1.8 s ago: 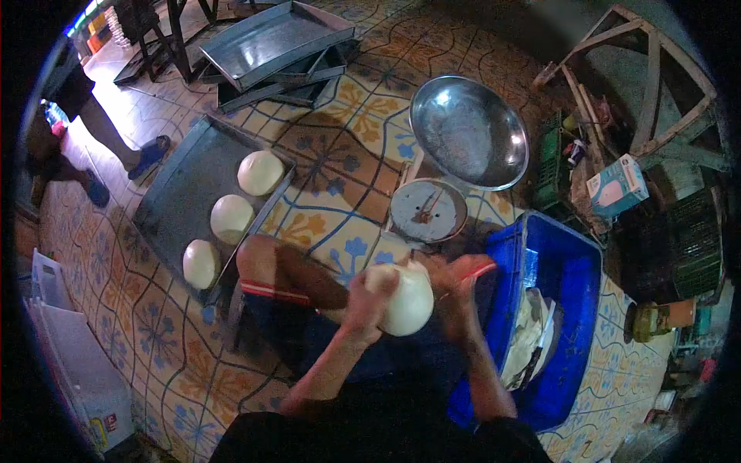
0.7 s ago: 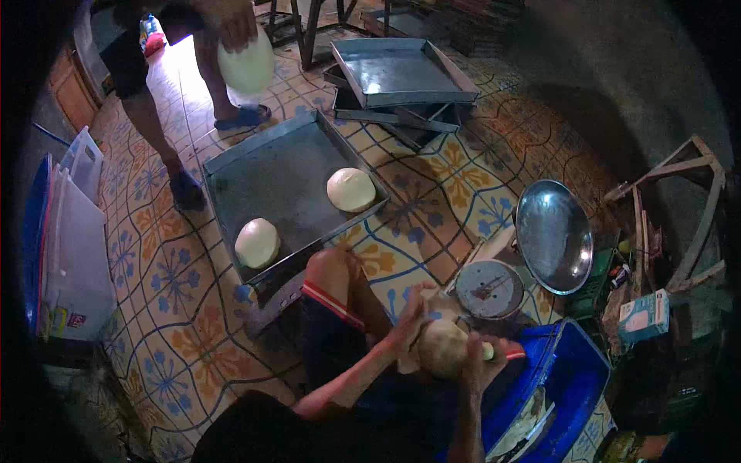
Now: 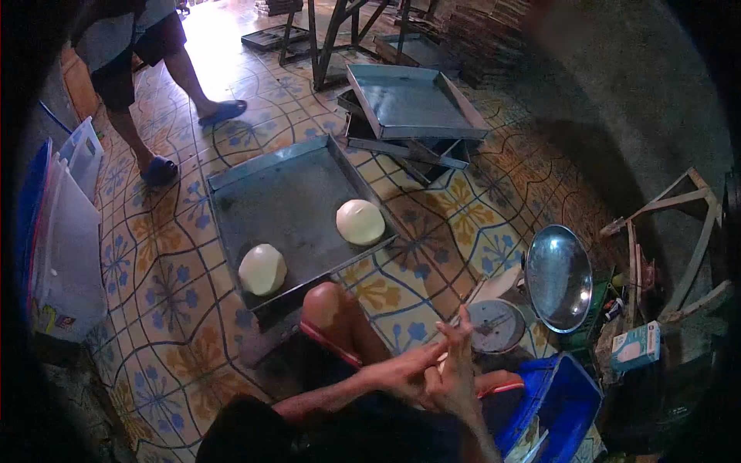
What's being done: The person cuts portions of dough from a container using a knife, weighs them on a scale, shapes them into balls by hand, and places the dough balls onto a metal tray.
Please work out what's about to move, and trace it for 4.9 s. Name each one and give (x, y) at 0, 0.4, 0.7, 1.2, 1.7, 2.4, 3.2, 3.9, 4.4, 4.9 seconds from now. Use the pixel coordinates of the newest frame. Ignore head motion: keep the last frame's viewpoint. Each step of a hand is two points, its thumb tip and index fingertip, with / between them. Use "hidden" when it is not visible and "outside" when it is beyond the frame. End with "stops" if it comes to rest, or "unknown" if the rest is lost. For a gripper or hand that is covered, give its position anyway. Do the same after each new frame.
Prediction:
pale dough ball: (442, 363) (437, 327) (398, 220) (316, 158) stops
left hand: (432, 396)/(458, 335) (425, 322)/(427, 298) (379, 267)/(370, 244) (314, 287)/(314, 289) (550, 400)/(550, 385) (407, 360)/(397, 331) (527, 255)/(531, 245) (509, 251)/(511, 249) (562, 378)/(574, 356) (548, 442)/(547, 434)
right hand: (433, 359)/(450, 321) (457, 313)/(441, 298) (412, 201)/(419, 180) (429, 334)/(426, 325) (521, 457)/(526, 452) (548, 405)/(543, 396) (526, 290)/(524, 283) (540, 279)/(541, 267) (583, 392)/(593, 367) outside

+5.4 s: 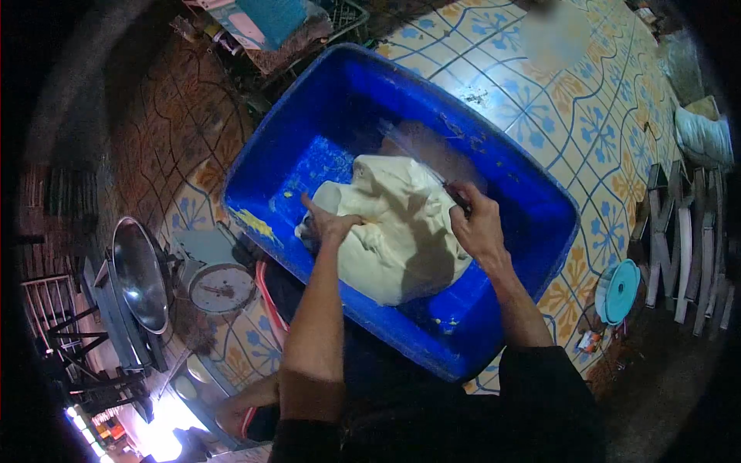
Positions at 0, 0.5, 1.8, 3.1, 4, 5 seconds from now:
pale dough portion: hidden (371, 283) hidden (136, 298) (137, 288) (148, 290)
dark-handled knife: (433, 176) (358, 233) (379, 264) (374, 220) (122, 318) (254, 305)
left hand: (356, 215)/(304, 194) (363, 272)/(351, 247) unknown
right hand: (457, 199)/(458, 181) (401, 254)/(384, 231) (394, 306)/(385, 276) (383, 258)/(376, 234) (144, 320)/(139, 313) (273, 347)/(267, 324)

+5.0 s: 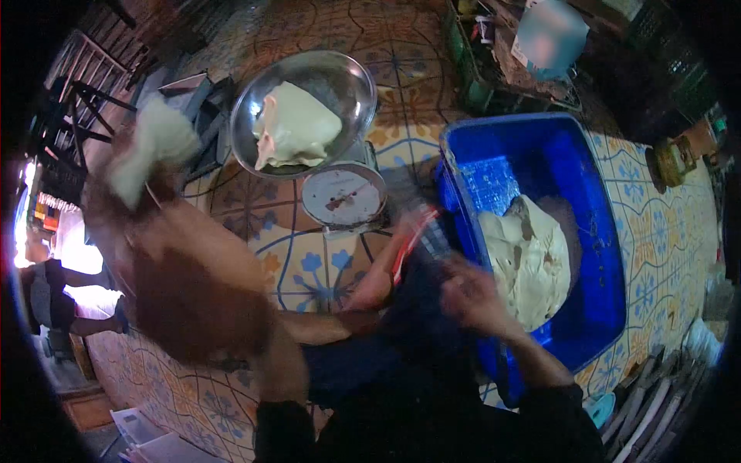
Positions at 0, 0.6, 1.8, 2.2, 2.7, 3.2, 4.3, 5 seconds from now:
pale dough portion: (295, 125) (295, 125) (258, 102) (330, 312) (292, 323) (294, 302) (302, 334) (239, 321)
dark-handled knife: (431, 237) (564, 249) hidden hidden (445, 336) (445, 336) (445, 336) hidden
small dough scrap: (154, 148) (550, 307) hidden hidden hidden hidden hidden hidden
left hand: (173, 167)/(149, 158) (543, 320)/(550, 299) (270, 141)/(247, 131) (269, 300)/(300, 274) (250, 306)/(265, 286) (251, 301)/(262, 284) (268, 323)/(281, 303) (275, 319)/(241, 295)
right hand: (455, 287)/(447, 263) (562, 274)/(566, 259) (249, 32)/(248, 45) (333, 260)/(321, 236) (300, 274)/(303, 287) (327, 251)/(315, 261) (300, 301)/(307, 299) (231, 324)/(205, 282)

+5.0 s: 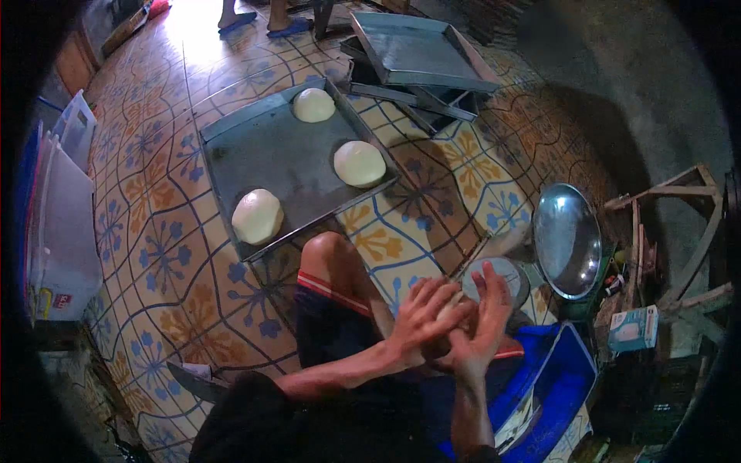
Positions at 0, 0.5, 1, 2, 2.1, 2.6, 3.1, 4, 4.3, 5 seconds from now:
pale dough portion: (452, 315) (356, 181) (319, 189) stops
pale dough portion: hidden hidden hidden hidden hidden hidden hidden (585, 421) (633, 419) (576, 254)
dark-handled knife: hidden hidden hidden outside outside outside (562, 457) (525, 442) (539, 412) (540, 393)
left hand: (452, 334)/(466, 297) (349, 235)/(312, 189) (435, 337)/(447, 319) (546, 430)/(551, 423) (534, 435)/(545, 427) (524, 433)/(522, 430) (517, 444)/(530, 428) (593, 422)/(605, 411) (640, 411)/(656, 403) (565, 246)/(596, 213)
right hand: (460, 317)/(490, 271) (375, 176)/(378, 159) (480, 299)/(481, 272) outside outside outside outside (515, 443)/(506, 439) (523, 423)/(510, 421) (522, 409)/(514, 412)

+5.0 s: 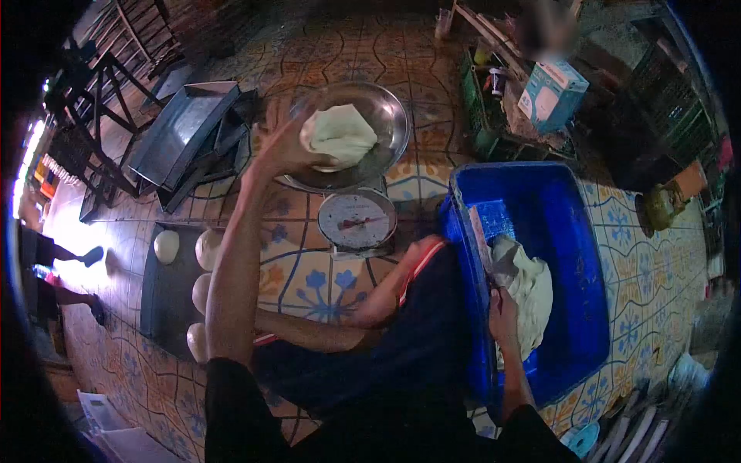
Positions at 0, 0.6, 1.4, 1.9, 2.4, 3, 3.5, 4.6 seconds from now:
pale dough portion: (340, 137) (334, 146) (334, 146) (332, 139) (347, 154) (336, 297) (351, 307) (369, 303)
dark-handled knife: (486, 260) (487, 260) (518, 261) (496, 281) (463, 306) (463, 306) (463, 306) hidden
left hand: (324, 146)/(312, 92) (277, 179)/(279, 176) (276, 171)/(265, 162) (298, 163)/(294, 149) (281, 196)/(274, 185) (263, 295)/(292, 270) (291, 290)/(307, 281) (332, 334)/(293, 275)
right hand: (495, 286)/(494, 293) (495, 286)/(493, 292) (520, 275)/(525, 261) (309, 155)/(302, 144) (351, 103)/(325, 109) (339, 259)/(332, 271) (332, 275)/(335, 275) (291, 310)/(262, 283)

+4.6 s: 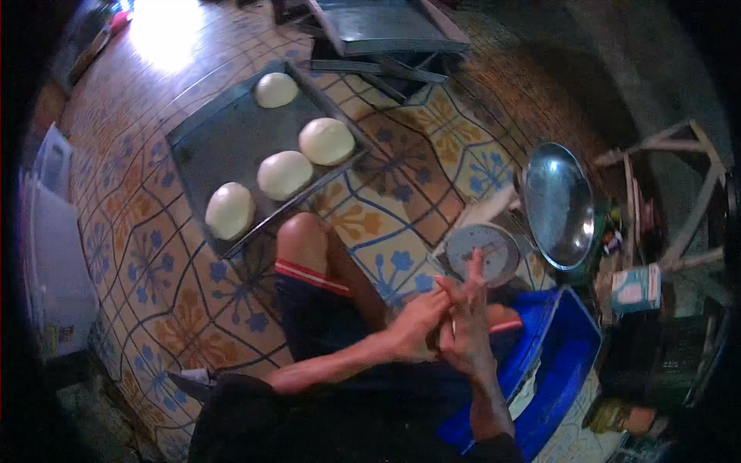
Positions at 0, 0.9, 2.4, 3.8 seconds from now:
pale dough portion: (446, 328) (281, 120) stops
dark-handled knife: hidden hidden (567, 419) (510, 407)
left hand: (450, 351)/(466, 280) (235, 202)/(239, 170) (521, 396)/(550, 375) (642, 372)/(648, 356)
right hand: (441, 308)/(448, 267) (285, 151)/(303, 132) (563, 431)/(566, 428) (512, 426)/(503, 420)

